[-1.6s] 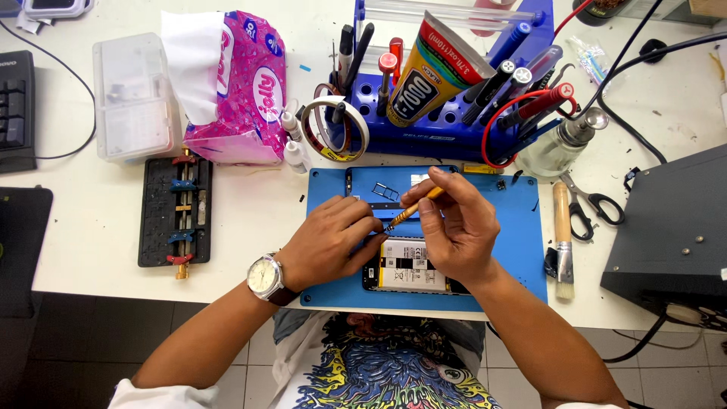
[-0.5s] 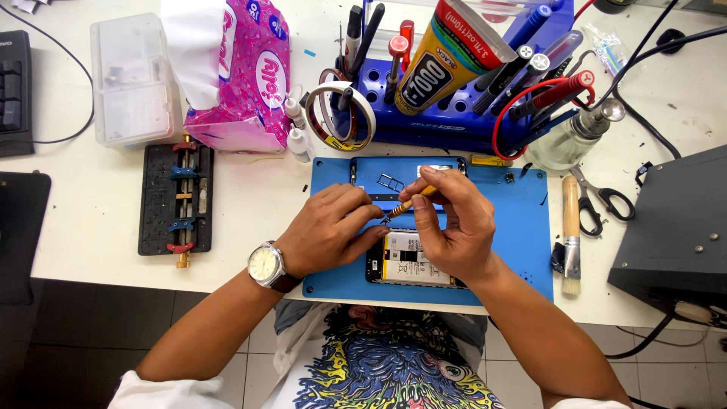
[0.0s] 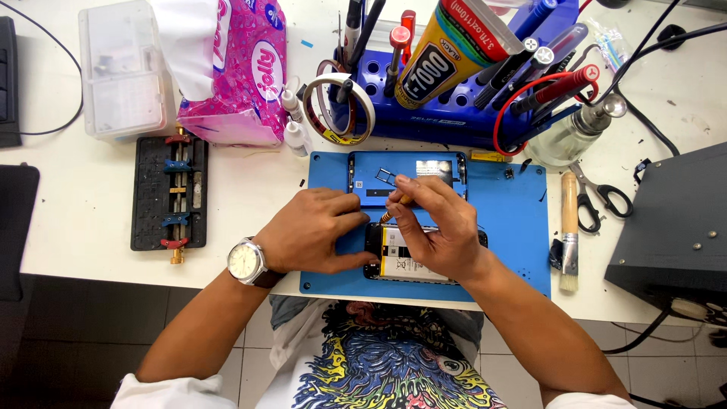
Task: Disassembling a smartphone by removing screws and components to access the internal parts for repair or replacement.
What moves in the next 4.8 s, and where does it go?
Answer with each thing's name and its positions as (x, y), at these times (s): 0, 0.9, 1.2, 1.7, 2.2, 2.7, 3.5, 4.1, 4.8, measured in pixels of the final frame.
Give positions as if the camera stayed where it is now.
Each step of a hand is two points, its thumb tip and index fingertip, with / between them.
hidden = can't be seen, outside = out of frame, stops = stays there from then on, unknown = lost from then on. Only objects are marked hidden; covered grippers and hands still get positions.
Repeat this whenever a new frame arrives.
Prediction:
yellow precision screwdriver: (398, 206) (384, 216) (380, 215) hidden hidden hidden (375, 216) stops
left hand: (373, 257)/(366, 226) (374, 260)/(365, 228) (369, 254)/(356, 227) (360, 221)/(342, 230) (349, 209)/(354, 210) (352, 196)/(358, 190) (368, 251)/(368, 215) (371, 285)/(363, 222) (371, 289)/(363, 223)
right hand: (395, 206)/(398, 179) (380, 216)/(373, 198) (383, 214)/(373, 193) (379, 220)/(370, 204) (380, 223)/(368, 206) (375, 226)/(363, 212) (382, 220)/(367, 197) (384, 220)/(371, 197) (382, 223)/(369, 204)

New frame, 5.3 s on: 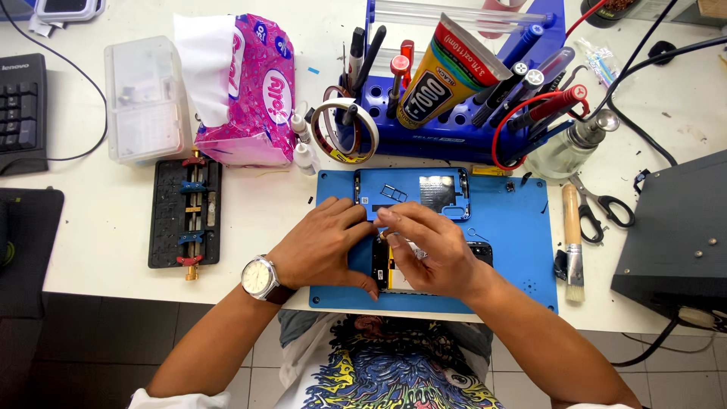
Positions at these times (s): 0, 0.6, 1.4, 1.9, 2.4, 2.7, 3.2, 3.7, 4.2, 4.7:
yellow precision screwdriver: (385, 231) (383, 230) (383, 232) (405, 217) (411, 211) (406, 213) (393, 234) (386, 236) (386, 234) (383, 240)
left hand: (379, 299)/(373, 235) (380, 299)/(372, 234) (379, 298)/(373, 234) (387, 292)/(374, 232) (374, 233)/(373, 230) (379, 232)/(377, 227) (374, 300)/(377, 243) (377, 296)/(380, 237) stops
right hand: (389, 238)/(376, 213) (387, 238)/(377, 214) (382, 240)/(371, 213) (409, 220)/(409, 188) (417, 212)/(429, 178) (410, 214)/(418, 181) (392, 237)/(388, 212) (387, 241)/(376, 216) (381, 237)/(374, 214) (369, 258)/(358, 252)

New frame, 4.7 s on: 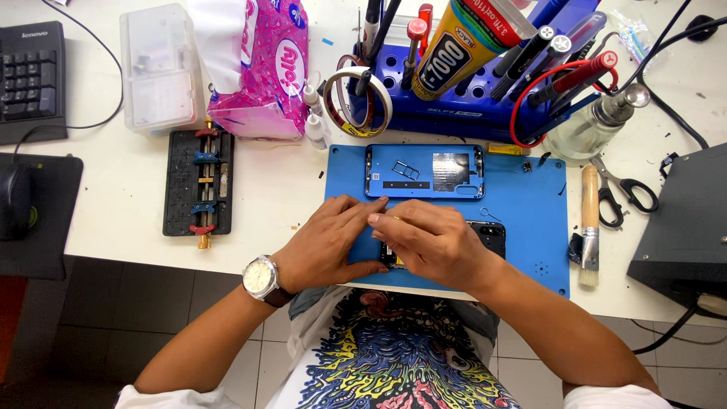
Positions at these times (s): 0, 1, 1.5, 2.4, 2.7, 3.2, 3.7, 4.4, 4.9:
right hand: (379, 230)/(368, 223) (384, 230)/(374, 206) (387, 236)/(373, 212) (385, 226)/(372, 209) (389, 222)/(375, 206) (389, 226)/(372, 211) (391, 224)/(372, 206) (388, 227)/(374, 199) (392, 218)/(378, 186)

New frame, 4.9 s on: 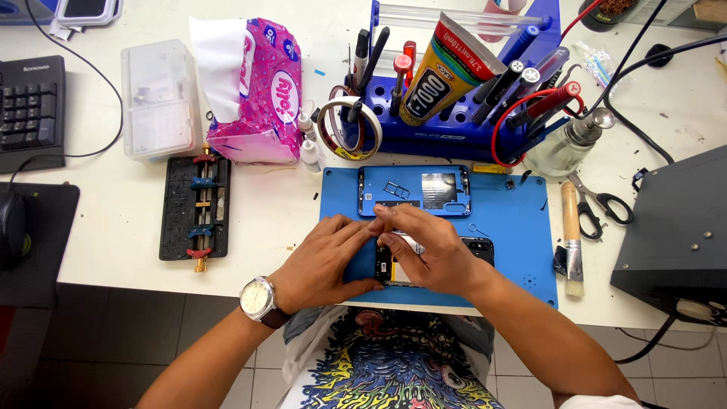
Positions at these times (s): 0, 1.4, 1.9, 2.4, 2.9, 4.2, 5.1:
yellow precision screwdriver: (387, 227) (396, 218) (388, 228) (384, 242) hidden hidden hidden
left hand: (379, 283)/(384, 228) (383, 276)/(378, 238) (380, 286)/(384, 230) (382, 286)/(383, 238) (380, 284)/(383, 239) (385, 262)/(386, 260) (391, 263)/(384, 257)
right hand: (387, 236)/(373, 206) (394, 224)/(392, 189) (384, 235)/(375, 208) (376, 246)/(368, 225) (377, 261)/(358, 256) (380, 280)/(363, 253) (374, 288)/(363, 243)

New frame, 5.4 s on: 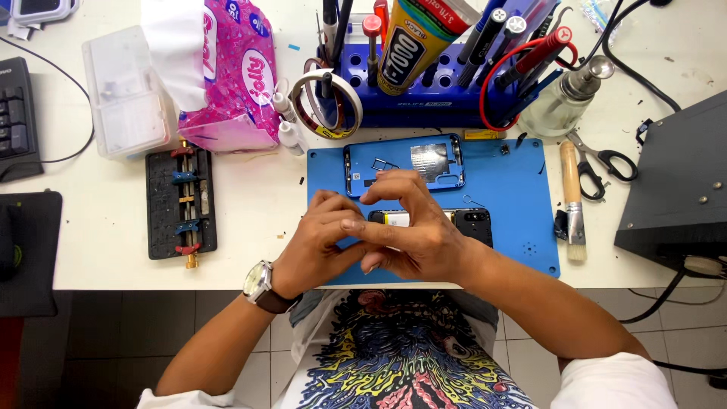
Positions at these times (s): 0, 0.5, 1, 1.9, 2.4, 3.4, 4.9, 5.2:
left hand: (377, 241)/(369, 239) (388, 275)/(372, 229) (380, 268)/(373, 218) (377, 264)/(376, 213) (382, 264)/(378, 210) (380, 267)/(376, 214) (378, 263)/(377, 217) (380, 264)/(377, 220)
right hand: (361, 271)/(344, 226) (362, 253)/(350, 235) (366, 242)/(348, 226) (359, 239)/(335, 227) (361, 247)/(348, 234) (368, 243)/(348, 220) stops

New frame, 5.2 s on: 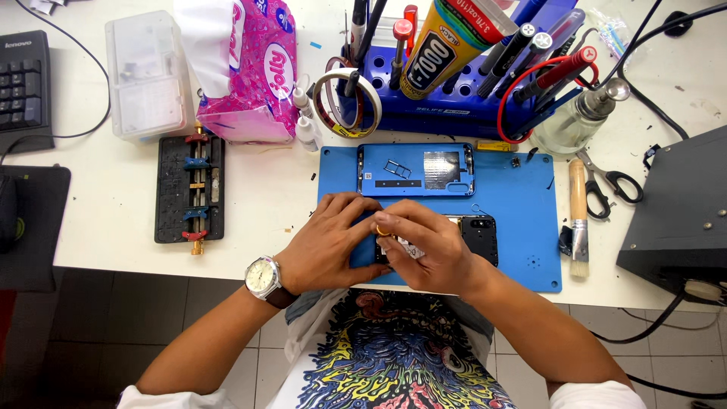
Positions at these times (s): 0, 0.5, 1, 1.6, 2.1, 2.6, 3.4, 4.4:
yellow precision screwdriver: (383, 229) (389, 228) (406, 210) (398, 211) (392, 232) (390, 238) hidden hidden
left hand: (386, 265)/(386, 222) (387, 267)/(386, 220) (377, 242)/(377, 238) (382, 239)/(375, 226) (384, 270)/(388, 217) stops
right hand: (382, 242)/(371, 221) (385, 233)/(374, 206) (406, 213)/(413, 178) (396, 213)/(402, 178) (384, 232)/(382, 209) (385, 239)/(379, 222) (382, 262)/(361, 252) (379, 261)/(361, 253)

